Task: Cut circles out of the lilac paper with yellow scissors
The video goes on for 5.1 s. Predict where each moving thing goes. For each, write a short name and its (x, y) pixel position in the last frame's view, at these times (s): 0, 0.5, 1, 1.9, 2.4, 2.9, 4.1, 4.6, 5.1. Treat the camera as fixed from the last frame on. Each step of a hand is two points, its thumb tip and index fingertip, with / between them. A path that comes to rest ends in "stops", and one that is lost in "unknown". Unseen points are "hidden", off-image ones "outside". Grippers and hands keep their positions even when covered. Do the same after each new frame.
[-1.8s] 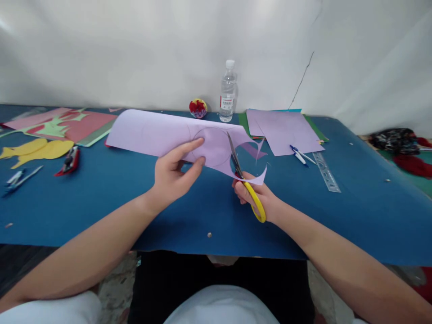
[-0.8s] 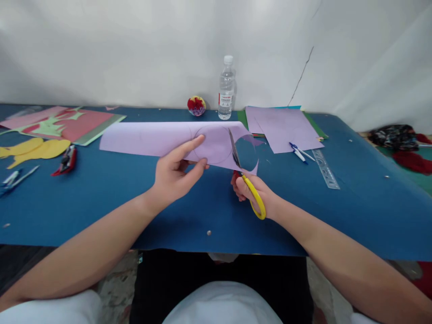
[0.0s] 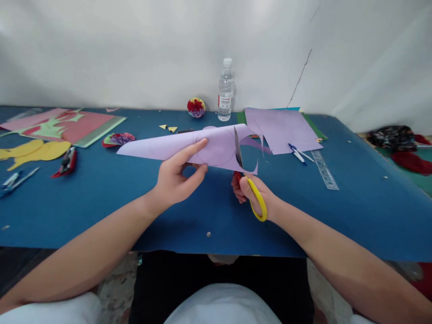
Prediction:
right hand: (237, 177)/(235, 189) (238, 175)/(236, 186) (241, 175)/(240, 186) (243, 176)/(240, 186) (243, 177)/(241, 188) (246, 178)/(241, 188) (245, 175)/(242, 187) (243, 175)/(241, 188) (240, 174)/(242, 187)

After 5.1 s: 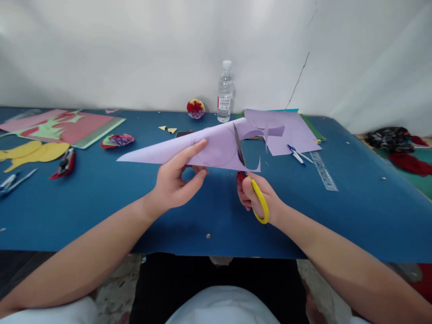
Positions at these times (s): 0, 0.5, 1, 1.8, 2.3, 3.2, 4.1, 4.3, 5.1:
lilac paper sheet with drawn circles: (200, 139) (200, 138) (204, 143) (198, 143) (204, 144) (205, 145) (202, 145) stops
left hand: (204, 172)/(207, 141) (203, 171)/(207, 141) (205, 169)/(205, 141) (204, 172)/(211, 152) (204, 172)/(212, 156) (207, 172)/(214, 155) (210, 173)/(217, 154) (211, 173)/(217, 154) (212, 175)/(218, 157)
right hand: (239, 176)/(242, 189) (239, 177)/(242, 190) (237, 179)/(245, 197) (236, 183)/(237, 193) (233, 183)/(236, 189) (232, 182)/(234, 189) (231, 181)/(239, 192) stops

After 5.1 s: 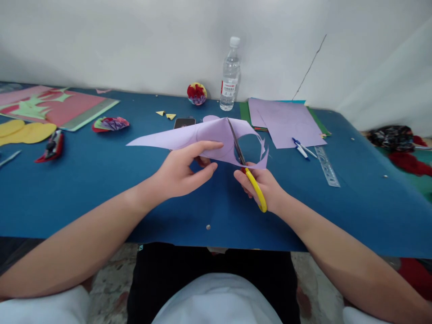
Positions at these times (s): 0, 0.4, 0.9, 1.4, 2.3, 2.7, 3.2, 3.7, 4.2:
left hand: (215, 164)/(221, 146) (215, 167)/(223, 147) (216, 170)/(224, 152) (214, 161)/(220, 150) (216, 167)/(223, 147) (215, 172)/(227, 148) stops
right hand: (231, 171)/(242, 182) (229, 173)/(243, 182) (226, 174)/(242, 182) (226, 176)/(241, 182) (236, 169)/(238, 182) (238, 168)/(239, 181) (245, 164)/(237, 185) (242, 166)/(236, 187) (241, 165)/(237, 185)

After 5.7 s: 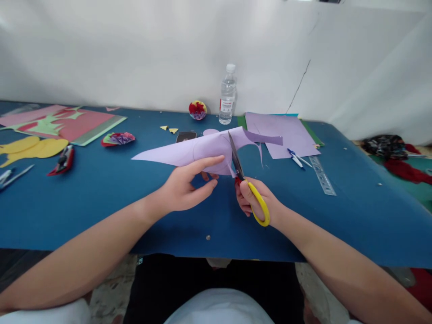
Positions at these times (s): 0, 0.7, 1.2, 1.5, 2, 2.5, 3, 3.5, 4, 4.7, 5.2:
lilac paper sheet with drawn circles: (203, 148) (203, 146) (201, 149) (201, 151) (201, 152) (200, 152) (201, 150) (201, 147) (205, 149) (182, 132) (187, 137)
left hand: (215, 181)/(226, 159) (208, 172)/(210, 141) (206, 169)/(208, 141) (205, 167)/(207, 142) (205, 165)/(207, 142) (204, 164)/(207, 142) (202, 162)/(208, 141) (193, 158)/(201, 136) (204, 154)/(202, 147) (209, 160)/(196, 129) (211, 166)/(205, 139)
right hand: (236, 180)/(239, 194) (235, 181)/(237, 195) (235, 182)/(237, 196) (237, 182)/(237, 195) (235, 184)/(240, 196) (235, 185)/(240, 196) (234, 185)/(240, 196) (232, 185)/(241, 196) (227, 190)/(238, 196) (233, 184)/(238, 196) (235, 183)/(237, 195)

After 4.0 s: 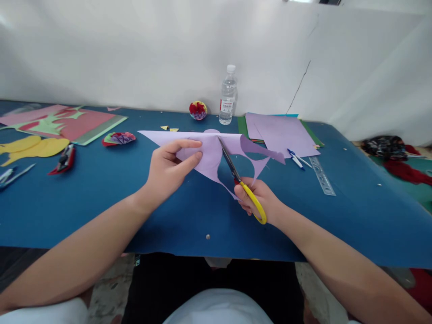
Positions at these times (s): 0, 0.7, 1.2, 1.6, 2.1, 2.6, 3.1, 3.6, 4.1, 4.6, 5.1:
lilac paper sheet with drawn circles: (205, 148) (181, 131) (186, 136) (184, 135) (187, 139) (182, 134) (180, 133) (180, 130) (181, 133) (181, 129) (184, 132)
left hand: (203, 153)/(201, 146) (208, 159)/(195, 129) (210, 165)/(204, 138) (210, 165)/(206, 140) (210, 166)/(207, 143) (208, 165)/(204, 138) (208, 164)/(202, 135) (204, 163)/(200, 134) (203, 160)/(202, 140) (207, 165)/(206, 138) (207, 167)/(207, 138)
right hand: (226, 188)/(237, 195) (231, 183)/(237, 196) (233, 182)/(236, 194) (235, 181)/(238, 195) (236, 182)/(238, 196) (235, 182)/(242, 197) (235, 184)/(241, 197) (235, 185)/(241, 197) (230, 188)/(242, 198) (232, 188)/(239, 198) (234, 185)/(239, 198)

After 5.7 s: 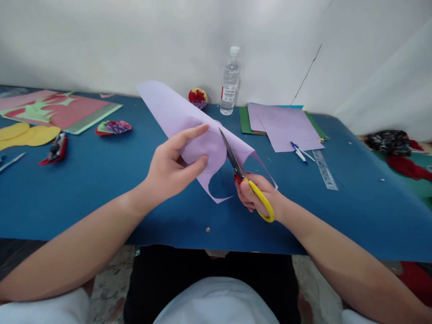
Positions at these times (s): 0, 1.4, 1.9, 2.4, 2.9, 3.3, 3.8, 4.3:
lilac paper sheet with drawn circles: (186, 122) (185, 123) (186, 126) (183, 127) (180, 128) (180, 135) (179, 130) (192, 129)
left hand: (208, 159)/(207, 128) (208, 156)/(210, 144) (206, 157)/(211, 146) (208, 159)/(214, 146) (209, 163)/(218, 149) (212, 167)/(220, 147) (209, 163)/(217, 148) (208, 158)/(212, 145)
right hand: (234, 179)/(242, 194) (231, 181)/(243, 191) (230, 181)/(243, 190) (223, 186)/(242, 190) (222, 188)/(240, 190) (224, 187)/(234, 189) (222, 186)/(240, 189) (225, 182)/(241, 187)

